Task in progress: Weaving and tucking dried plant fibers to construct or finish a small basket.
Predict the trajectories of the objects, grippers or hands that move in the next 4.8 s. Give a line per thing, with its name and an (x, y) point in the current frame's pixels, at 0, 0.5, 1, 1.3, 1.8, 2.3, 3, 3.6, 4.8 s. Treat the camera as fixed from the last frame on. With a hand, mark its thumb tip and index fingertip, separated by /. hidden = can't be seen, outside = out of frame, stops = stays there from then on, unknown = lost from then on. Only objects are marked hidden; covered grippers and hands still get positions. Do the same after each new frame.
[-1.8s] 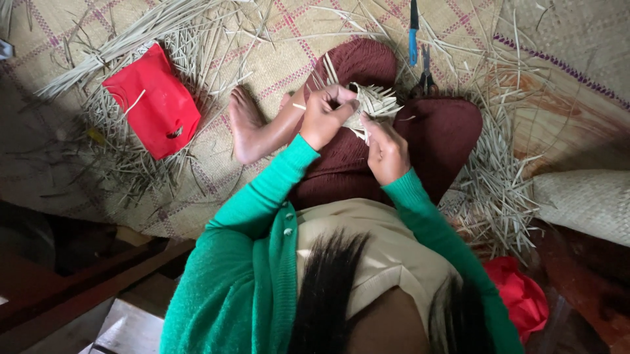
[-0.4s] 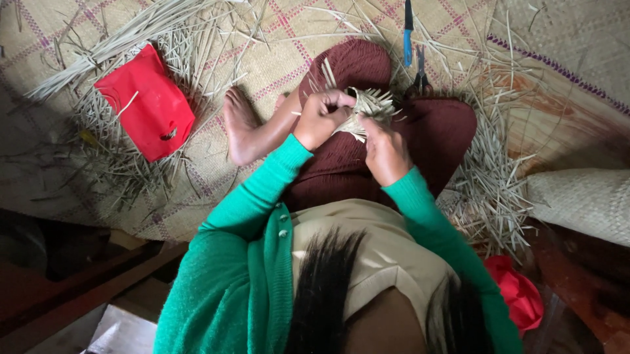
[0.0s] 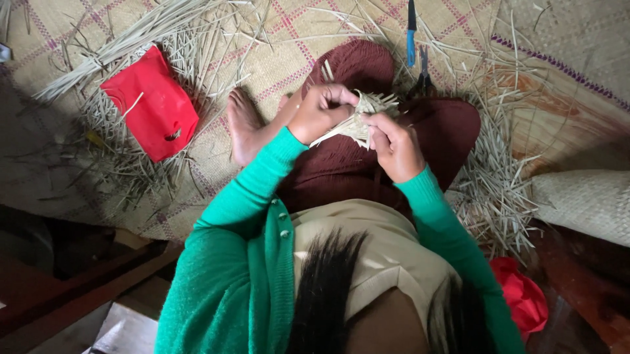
left hand: (351, 112)/(358, 105) (344, 116)/(348, 112) (337, 106)/(334, 111) (342, 110)/(337, 115) (333, 124)/(345, 106) (327, 108)/(331, 105) (328, 123)/(328, 115) (334, 115)/(335, 111) (342, 122)/(344, 80)
right hand: (374, 129)/(360, 122) (363, 140)/(355, 125) (358, 141)/(345, 121) (359, 144)/(342, 122) (366, 145)/(350, 128) (362, 145)/(347, 126) (357, 145)/(345, 127) (359, 143)/(346, 125) (360, 147)/(349, 130)

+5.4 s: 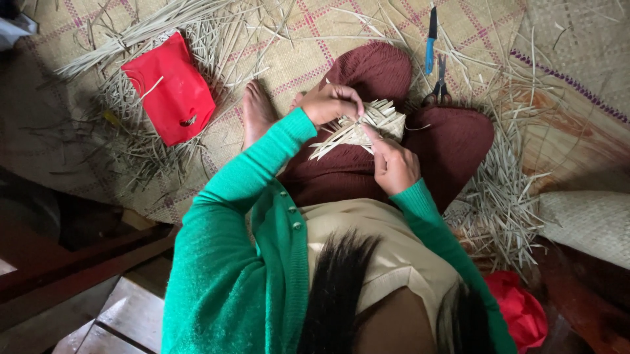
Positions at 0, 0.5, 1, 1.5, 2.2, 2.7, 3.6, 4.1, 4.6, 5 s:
small partly woven straw basket: (375, 123) (381, 121) (381, 121) (373, 118) (372, 115) (374, 120) (380, 111) (382, 108) (376, 107) (376, 109)
left hand: (361, 116)/(365, 111) (368, 120)/(373, 104) (366, 115)/(362, 102) (362, 103)/(360, 93) (362, 111)/(363, 99) (357, 111)/(360, 99) (364, 108)/(362, 97) (364, 111)/(360, 101) (353, 106)/(353, 99) (351, 117)/(355, 105)
right hand: (377, 150)/(364, 131) (383, 154)/(366, 128) (388, 159)/(370, 130) (399, 157)/(391, 136) (366, 122)/(364, 115) (362, 150)/(361, 145) (386, 144)/(370, 124) (385, 151)/(371, 122) (376, 141)/(365, 116) (381, 144)/(365, 121)

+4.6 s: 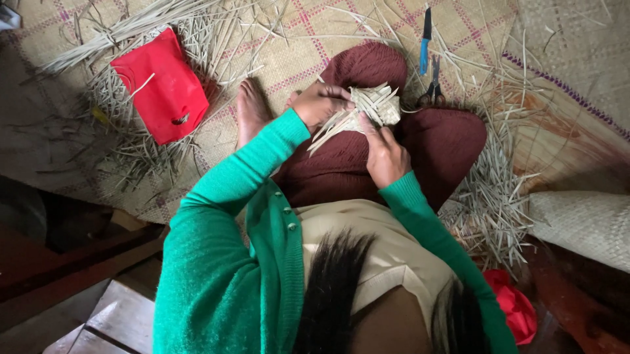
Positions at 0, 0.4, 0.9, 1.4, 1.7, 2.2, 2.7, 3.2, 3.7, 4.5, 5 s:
left hand: (349, 106)/(349, 99) (347, 117)/(351, 105) (348, 110)/(355, 103) (351, 108)/(355, 101) (352, 111)/(355, 104) (348, 113)/(351, 109) (354, 107)/(354, 107) (352, 103)/(352, 107) (357, 115)/(354, 122) (355, 106)/(351, 112) (357, 110)/(354, 117)
right hand: (372, 141)/(361, 116) (377, 144)/(361, 120) (377, 132)/(359, 116) (378, 134)/(364, 116) (388, 138)/(366, 119) (395, 135)/(366, 124) (382, 134)/(365, 111) (387, 140)/(365, 123) (390, 142)/(368, 130) (383, 151)/(367, 125) (389, 153)/(366, 130)

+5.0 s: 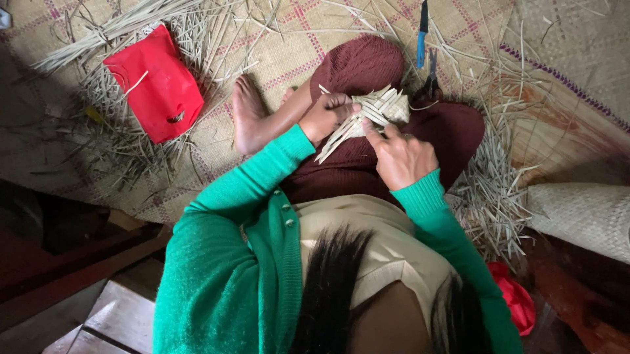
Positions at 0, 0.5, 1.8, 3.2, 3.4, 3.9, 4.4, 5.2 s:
left hand: (354, 105)/(352, 112) (350, 104)/(348, 109) (287, 78)/(291, 85) (345, 114)/(348, 109) (348, 112)/(351, 109) (348, 111)/(352, 108) (352, 110)/(356, 107) (354, 104)/(352, 102)
right hand: (387, 149)/(364, 126) (380, 138)/(362, 120) (380, 134)/(372, 117) (372, 133)/(364, 121) stops

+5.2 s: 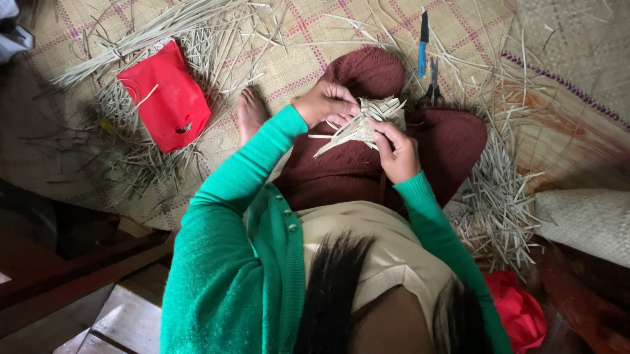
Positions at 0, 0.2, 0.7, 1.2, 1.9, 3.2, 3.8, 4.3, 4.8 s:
left hand: (356, 110)/(355, 109) (361, 94)/(352, 110) (360, 118)/(352, 118) (353, 121)/(354, 115) (342, 131)/(349, 122) (360, 116)/(352, 116) (356, 113)/(349, 110) (355, 109)/(350, 105) (358, 107)/(357, 107)
right hand: (376, 135)/(368, 123) (372, 137)/(365, 125) (372, 141)/(362, 128) (373, 143)/(363, 130) (377, 142)/(365, 126) (377, 152)/(369, 136) (390, 156)/(372, 139) (400, 168)/(382, 149) (402, 165)/(394, 149)

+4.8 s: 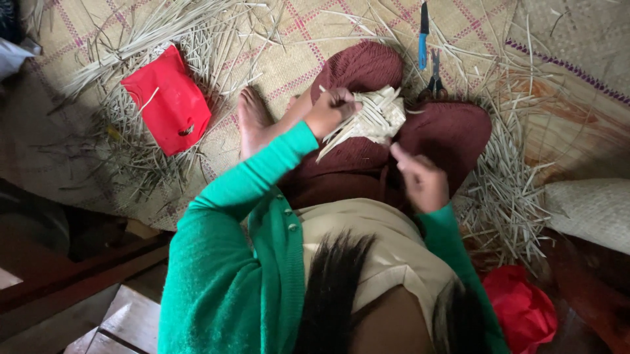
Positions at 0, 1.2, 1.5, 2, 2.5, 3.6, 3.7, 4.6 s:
small partly woven straw basket: (376, 115) (377, 115) (378, 114) (373, 112) (373, 115) (375, 114) (375, 114) (362, 126)
left hand: (356, 106)/(355, 106) (363, 117)/(355, 119) (365, 116)/(357, 115) (356, 103)/(356, 111) (354, 110)/(353, 109) (358, 133)/(352, 124) (359, 134)/(351, 125) (339, 122)/(346, 122)
right hand: (402, 163)/(393, 147) (386, 146)/(371, 131) (390, 154)/(375, 138) (380, 134)/(365, 119) (373, 139)/(361, 122) (380, 147)/(362, 132) (380, 143)/(362, 128) (374, 147)/(354, 134)

